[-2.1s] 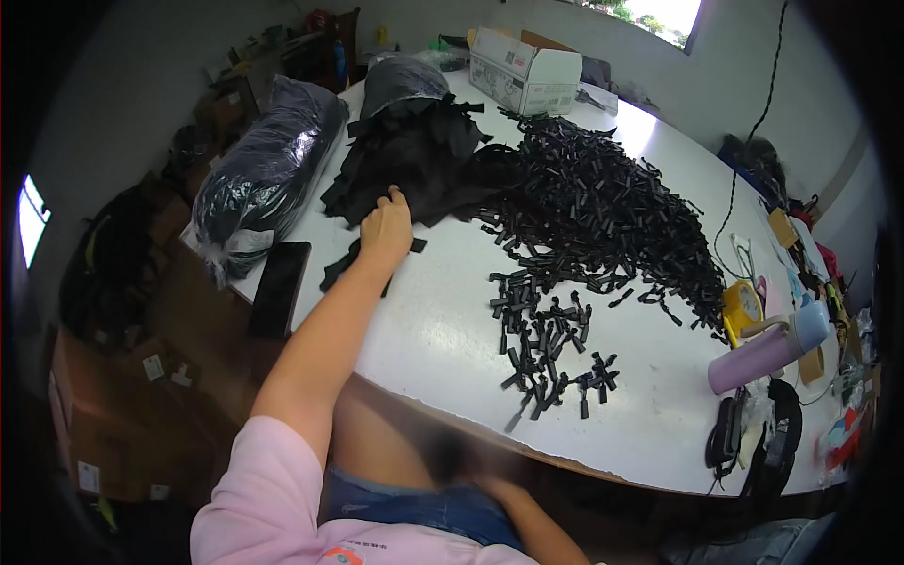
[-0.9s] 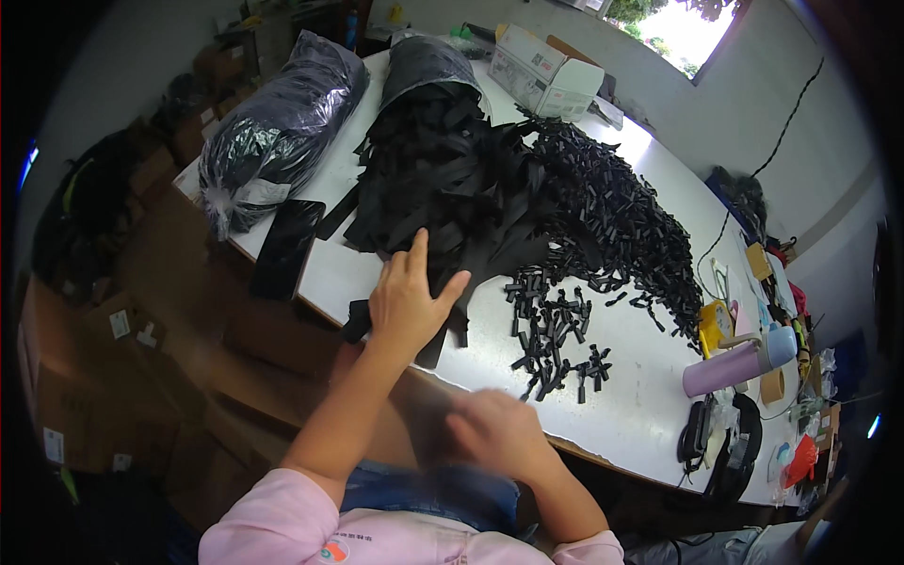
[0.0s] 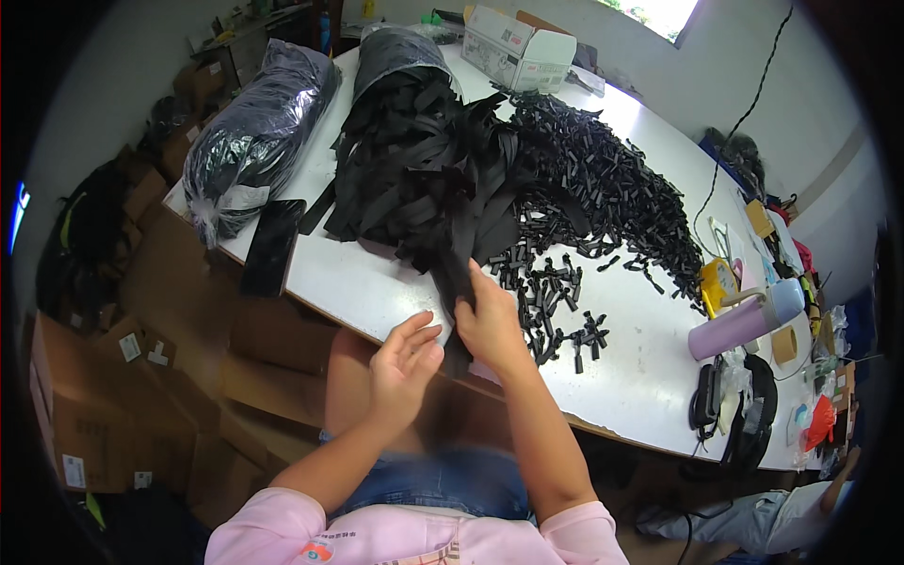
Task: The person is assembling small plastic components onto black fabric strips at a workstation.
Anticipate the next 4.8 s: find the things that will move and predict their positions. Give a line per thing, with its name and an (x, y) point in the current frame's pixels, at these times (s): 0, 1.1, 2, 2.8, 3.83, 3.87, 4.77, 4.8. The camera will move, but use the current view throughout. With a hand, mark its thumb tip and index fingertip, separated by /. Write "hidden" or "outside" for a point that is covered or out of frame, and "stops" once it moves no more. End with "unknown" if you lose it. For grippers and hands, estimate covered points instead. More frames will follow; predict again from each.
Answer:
bunch of black fabric strips: (455, 290) (475, 360) (445, 347) (505, 400) (512, 422) (513, 423) (448, 347) (448, 347)
left hand: (439, 348)/(431, 321) (496, 402)/(495, 392) (476, 375)/(474, 386) (505, 448)/(511, 445) (499, 447)/(512, 439) (491, 448)/(507, 439) (466, 378)/(474, 380) (464, 379)/(474, 382)
right hand: (469, 298)/(477, 260) (491, 399)/(520, 358) (505, 409)/(494, 398) (528, 384)/(546, 328) (530, 411)/(535, 380) (538, 413)/(540, 392) (639, 242)/(664, 228) (651, 240)/(680, 228)

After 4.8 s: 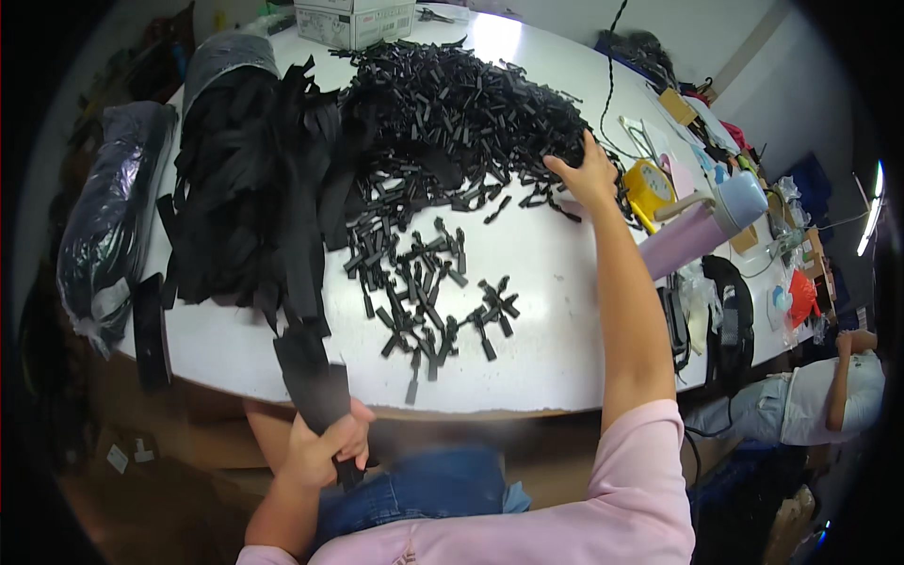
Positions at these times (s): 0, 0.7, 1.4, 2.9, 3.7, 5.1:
bunch of black fabric strips: (319, 388) (389, 401) (304, 409) (374, 466) (373, 403) (372, 401)
handful of black zipper sliders: (568, 155) (451, 234) (449, 242) stops
black zipper slider: hidden hidden hidden hidden (460, 365) (432, 400)
left hand: (347, 421)/(367, 414) (413, 428)/(425, 444) (352, 424)/(371, 414) (426, 463)/(427, 453) (419, 432)/(418, 418) (420, 430)/(418, 419)
right hand: (550, 160)/(584, 137) (458, 244)/(454, 204) (427, 415)/(389, 409) (430, 443)/(429, 447) (465, 372)/(458, 356) (446, 411)/(447, 400)

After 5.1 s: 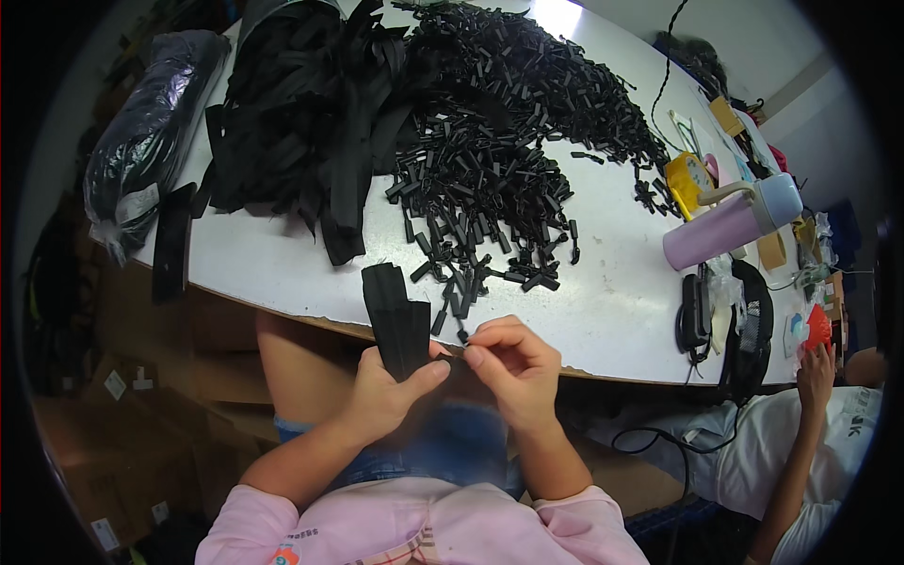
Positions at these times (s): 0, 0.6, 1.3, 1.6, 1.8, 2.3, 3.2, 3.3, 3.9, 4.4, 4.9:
bunch of black fabric strips: (400, 329) (381, 334) (380, 334) (378, 341) (383, 347) (385, 347) (371, 351) (375, 356) (390, 347) (374, 368) (391, 351)
black zipper slider: (463, 336) (447, 341) (444, 355) (441, 356) (442, 371) (441, 375) (435, 359) (436, 360) (432, 372) hidden hidden
left hand: (444, 367)/(443, 356) (433, 364)/(433, 342) (433, 372)/(438, 358) (430, 371)/(438, 351) (435, 374)/(437, 354) (437, 380)/(443, 364) (429, 388)/(424, 370) (431, 392)/(421, 376) (425, 386)/(425, 375) (423, 389)/(417, 384) (419, 382)/(427, 375)
right hand: (474, 350)/(478, 338) (453, 366)/(458, 352) (445, 370)/(452, 365) (443, 370)/(448, 366) (442, 380)/(442, 377) (441, 381)/(444, 378) (442, 383)/(442, 373) (443, 383)/(444, 373) (437, 380)/(442, 367) (429, 396)/(425, 377) (416, 373)/(413, 339)

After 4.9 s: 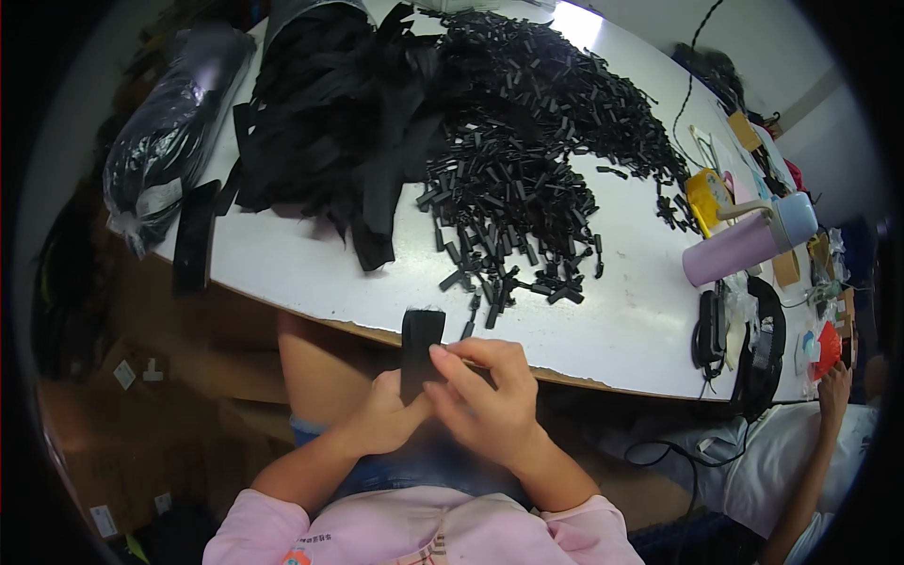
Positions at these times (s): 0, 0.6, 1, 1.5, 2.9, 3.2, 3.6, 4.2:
bunch of black fabric strips: (420, 357) (410, 416) (394, 343) (398, 348) (400, 351) (393, 353) (399, 342) (403, 347)
black zipper slider: hidden hidden hidden (566, 300) (457, 338) (463, 363) (468, 379) (469, 373)
left hand: (445, 390)/(452, 383) (453, 406)/(457, 390) (437, 374)/(441, 366) (441, 374)/(447, 364) (460, 381)/(458, 363) (453, 382)/(450, 359) (458, 385)/(457, 363) (458, 383)/(463, 367)
right hand: (444, 381)/(444, 347) (465, 389)/(462, 385) (548, 293)/(562, 280) (581, 317)/(581, 289) (471, 381)/(473, 370) (465, 380)/(474, 368) (474, 381)/(476, 380) (467, 380)/(475, 380)

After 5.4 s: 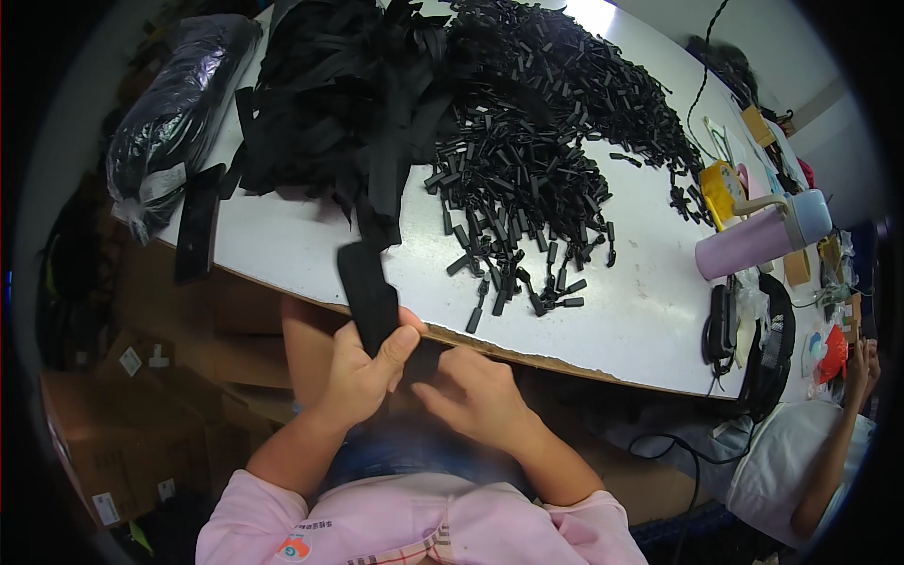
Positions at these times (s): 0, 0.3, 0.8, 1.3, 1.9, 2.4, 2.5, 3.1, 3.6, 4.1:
bunch of black fabric strips: (370, 299) (415, 333) (409, 410) (420, 329) (433, 340) (402, 334) (403, 332) (410, 335) stops
black zipper slider: (537, 302) (537, 302) (537, 302) (551, 313) (472, 362) (470, 361) (471, 371) stops
left hand: (411, 331)/(417, 332) (439, 379)/(443, 355) (462, 403)/(468, 394) (457, 358)/(455, 347) (459, 376)/(458, 365) (462, 373)/(457, 351) (459, 377)/(459, 357) (463, 371)/(469, 355) (460, 373)/(463, 356) (458, 379)/(462, 359)
right hand: (422, 394)/(427, 369) (441, 361)/(442, 340) (470, 385)/(466, 381) (548, 327)/(552, 313) (489, 371)/(483, 359) (473, 370)/(476, 360) (476, 376)/(475, 370) (471, 371)/(474, 366) (469, 373)/(467, 368) (471, 378)/(466, 374)

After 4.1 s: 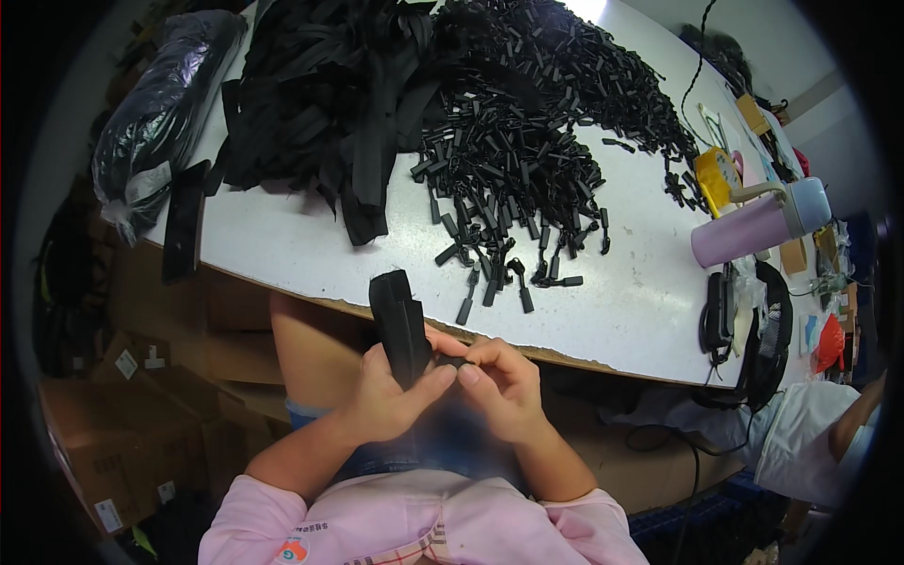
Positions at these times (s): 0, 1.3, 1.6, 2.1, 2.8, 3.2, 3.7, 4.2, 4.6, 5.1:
bunch of black fabric strips: (401, 329) (405, 331) (393, 325) (394, 307) (413, 342) (404, 341) (398, 325) (410, 332) (420, 345) (387, 344)
black zipper slider: (569, 281) (569, 281) (569, 281) (569, 281) (569, 281) (569, 281) (559, 277) (518, 327) (466, 361) (459, 357)
left hand: (451, 372)/(456, 352) (451, 373)/(455, 357) (444, 361)/(440, 359) (405, 336)/(428, 358) (446, 374)/(447, 375) (452, 373)/(456, 367) (438, 353)/(446, 349) (462, 369)/(459, 358) (457, 371)/(458, 358) (451, 372)/(445, 346)
right hand: (465, 371)/(460, 367) (462, 372)/(460, 371) (451, 369)/(460, 354) (429, 367)/(421, 347) (467, 374)/(464, 363) (471, 378)/(472, 371) (536, 288)/(541, 277) (521, 334)/(522, 326) (482, 367)/(477, 358) (462, 373)/(466, 361)

